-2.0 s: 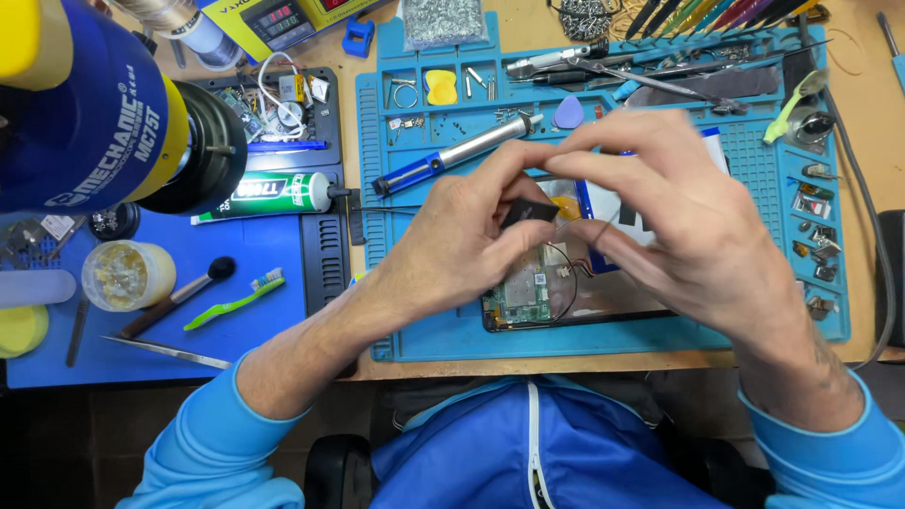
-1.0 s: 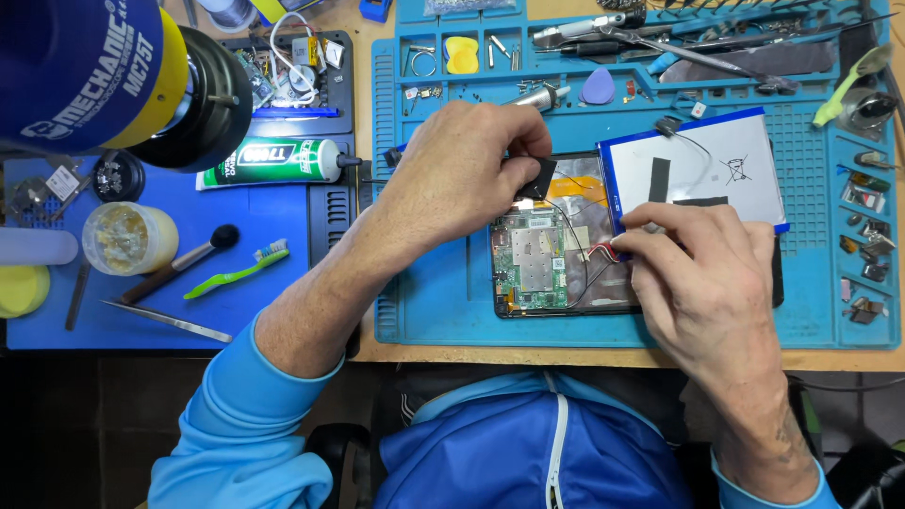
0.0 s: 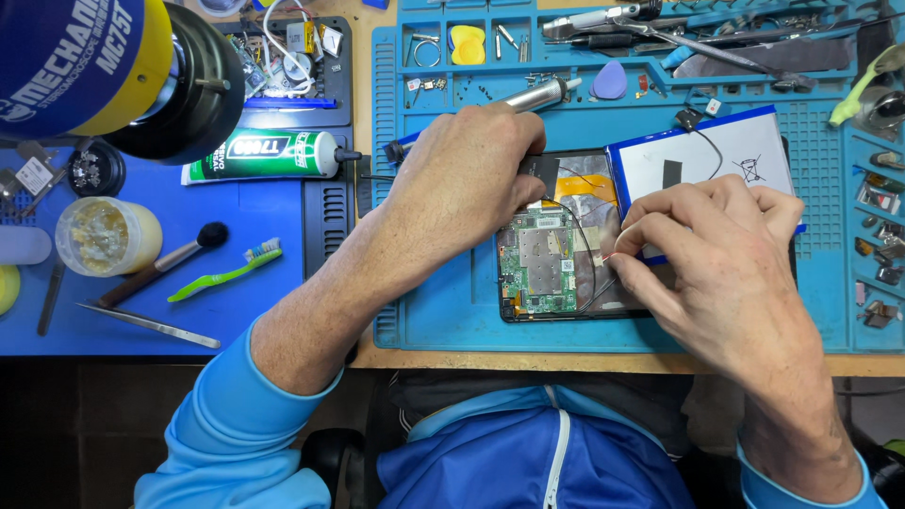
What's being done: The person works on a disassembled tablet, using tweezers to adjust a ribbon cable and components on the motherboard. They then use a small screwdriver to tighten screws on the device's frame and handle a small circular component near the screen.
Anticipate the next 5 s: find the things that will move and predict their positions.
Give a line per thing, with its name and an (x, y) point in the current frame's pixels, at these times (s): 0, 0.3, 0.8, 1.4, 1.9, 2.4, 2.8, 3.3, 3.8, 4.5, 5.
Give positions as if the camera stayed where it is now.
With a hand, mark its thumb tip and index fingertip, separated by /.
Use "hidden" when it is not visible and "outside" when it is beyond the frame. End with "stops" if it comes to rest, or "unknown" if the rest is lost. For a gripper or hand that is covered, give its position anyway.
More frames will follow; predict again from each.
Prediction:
flat silver battery with blue edges: (706, 181) (700, 184) (694, 187) (685, 219) (689, 217) (687, 223) (688, 226) (674, 225) stops
small black component on long wire: (689, 117) (716, 137) (724, 132) (724, 141) (724, 141) (724, 141) (724, 141) (724, 141) (789, 153) (808, 215) (808, 215)
left hand: (529, 187)/(517, 168) (530, 189)/(499, 169) (543, 165)/(528, 170) (623, 250)/(646, 184) (635, 288)/(653, 177) (641, 289)/(648, 204) (638, 297)/(647, 213) (582, 172)/(613, 132) (614, 219)/(612, 210) (659, 313)/(680, 299) (668, 323)/(679, 318)
right hand: (617, 252)/(630, 250) (620, 262)/(630, 265) (611, 255)/(628, 273) (768, 273)/(779, 238) (821, 249)/(764, 239) (817, 272)/(782, 224) (816, 265)/(810, 254) (766, 237)/(764, 212) (789, 199)/(806, 168) (830, 235)/(830, 223) (842, 232)/(830, 227)

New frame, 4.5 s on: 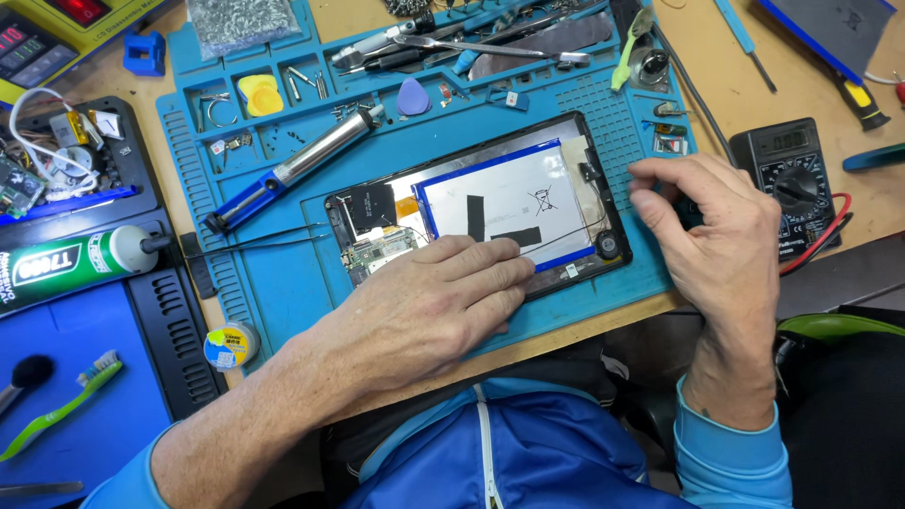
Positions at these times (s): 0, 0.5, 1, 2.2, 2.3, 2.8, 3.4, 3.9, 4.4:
small black component on long wire: (590, 171) (590, 171) (590, 171) (606, 182) (607, 181) (615, 194) stops
left hand: (506, 305)/(524, 285) (508, 316)/(524, 305) (515, 314)/(534, 297) (531, 334)/(532, 322) (529, 328)/(533, 312) (526, 317)/(535, 307) (530, 322)/(539, 309) (527, 317)/(538, 304) (524, 312)/(537, 300)
right hand: (635, 188)/(631, 177) (640, 184)/(630, 182) (641, 246)/(631, 216) (620, 222)/(616, 219) (621, 220)/(622, 219) (634, 224)/(633, 218) (635, 224)/(630, 219) (626, 225)/(618, 226) (639, 224)/(609, 219)

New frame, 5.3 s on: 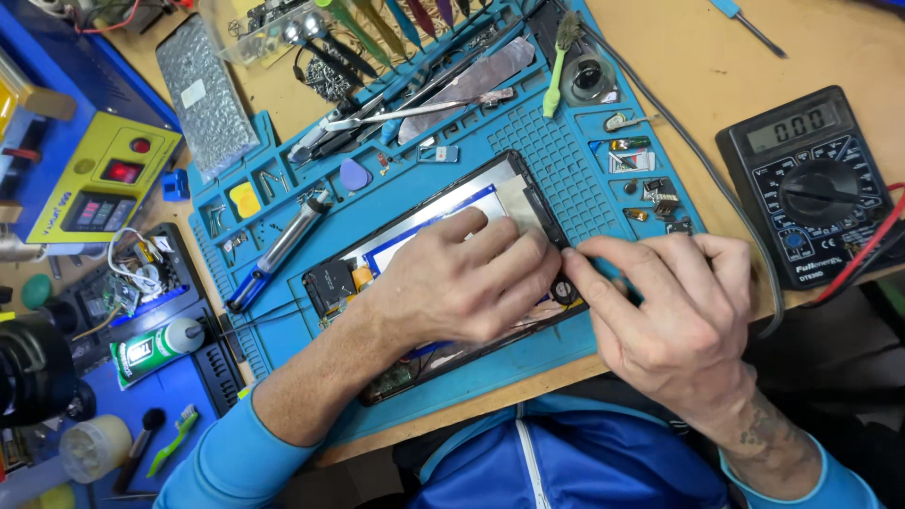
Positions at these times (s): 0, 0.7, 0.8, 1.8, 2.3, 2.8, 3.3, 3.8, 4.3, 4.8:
small black component on long wire: (549, 226) (543, 196) (539, 195) (530, 192) (530, 194) (540, 226) (528, 256) (530, 244) (530, 249) (522, 245)
left hand: (550, 271)/(549, 253) (536, 255)/(545, 243) (537, 255)/(546, 243) (530, 250)/(543, 241) (536, 251)/(542, 246) (536, 266)/(522, 267) (531, 333)/(501, 326) (546, 301)/(531, 316) (561, 297)/(547, 269) (563, 332)/(550, 274)
right hand: (604, 264)/(565, 261) (623, 254)/(556, 257) (627, 253)/(556, 257) (629, 255)/(555, 254) (621, 256)/(557, 253) (616, 261)/(563, 246) (592, 262)/(553, 254) (567, 259)/(562, 243) (568, 261)/(568, 247) (579, 284)/(580, 250)

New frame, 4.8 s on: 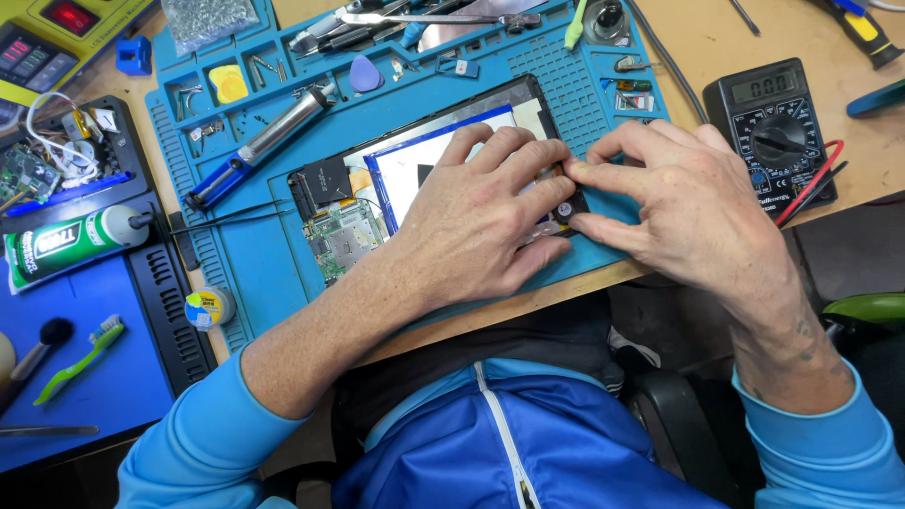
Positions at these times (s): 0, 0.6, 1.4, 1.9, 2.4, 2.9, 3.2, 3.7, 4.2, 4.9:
flat silver battery with blue edges: (450, 174) (450, 174) (462, 183) stops
left hand: (569, 244)/(565, 187) (474, 268)/(477, 249) (427, 239)/(420, 175) (452, 241)/(420, 180) (434, 250)/(428, 176) (431, 243)/(435, 187) (442, 245)/(443, 192) (474, 249)/(441, 189) (461, 243)/(442, 191) (461, 242)/(445, 194)
right hand: (576, 214)/(580, 182) (570, 229)/(575, 173) (568, 212)/(578, 166) (567, 216)/(579, 163) (571, 218)/(578, 162) (567, 215)/(576, 164) (568, 216)/(576, 160) (578, 194)/(573, 164) (577, 194)/(571, 167) (585, 170)/(574, 164)

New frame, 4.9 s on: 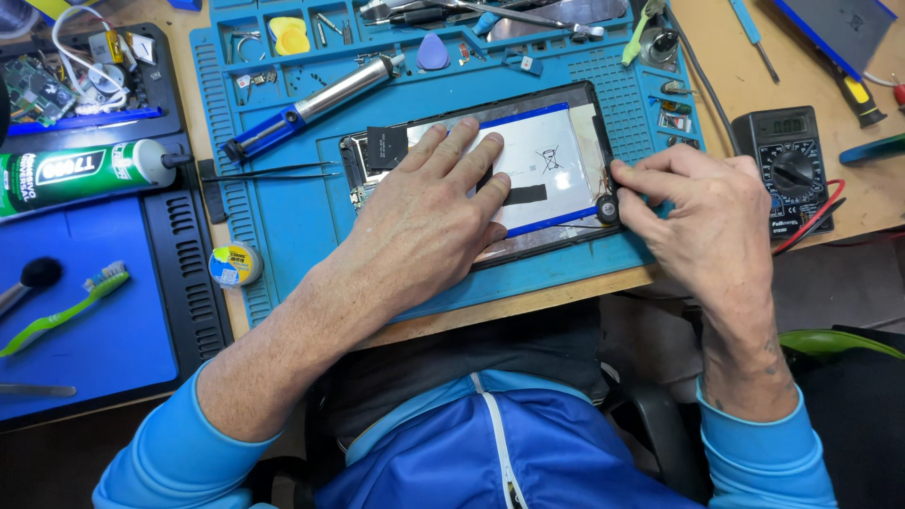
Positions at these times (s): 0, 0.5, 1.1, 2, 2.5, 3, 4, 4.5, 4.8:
left hand: (504, 233)/(497, 183) (509, 234)/(500, 174) (488, 219)/(495, 184) (447, 207)/(476, 143) (390, 245)/(387, 238) (400, 244)/(398, 232) (376, 231)/(391, 242) (369, 227)/(386, 241) (364, 231)/(385, 238)
right hand: (625, 181)/(615, 173) (631, 191)/(622, 167) (639, 202)/(629, 164) (584, 228)/(571, 205) (444, 250)/(426, 233) (455, 226)/(453, 228) (453, 193)/(463, 222) (449, 198)/(464, 219) (449, 226)/(442, 214)

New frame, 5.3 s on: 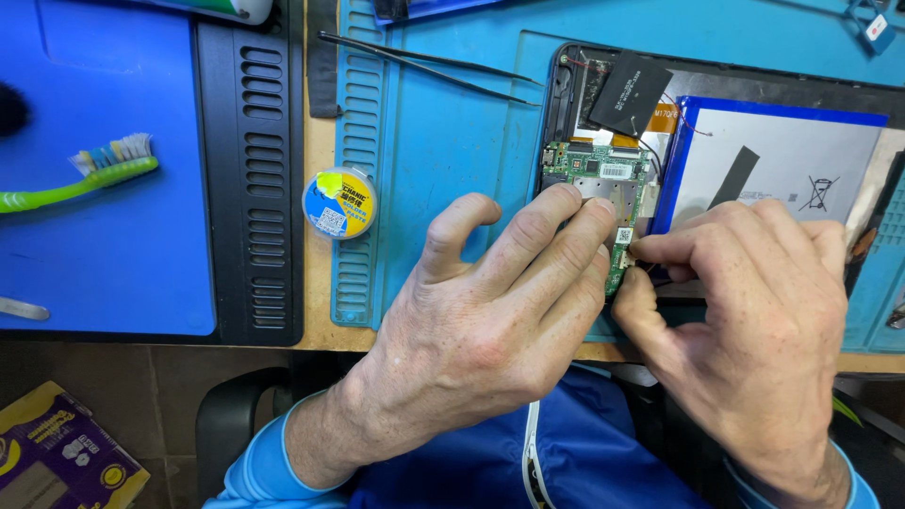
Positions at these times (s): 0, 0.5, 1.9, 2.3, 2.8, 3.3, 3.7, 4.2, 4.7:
left hand: (589, 264)/(595, 255) (600, 267)/(606, 254) (596, 279)/(613, 257) (547, 272)/(548, 266) (547, 259)/(569, 234) (554, 227)/(573, 208) (514, 229)/(560, 214) (526, 237)/(583, 188) (547, 207)/(612, 182)
right hand: (629, 250)/(651, 260) (653, 261)/(648, 266) (640, 256)/(646, 274) (603, 278)/(578, 231) (588, 278)/(565, 221) (601, 274)/(558, 216) (582, 269)/(558, 222) (584, 285)/(558, 218) (599, 284)/(571, 213)

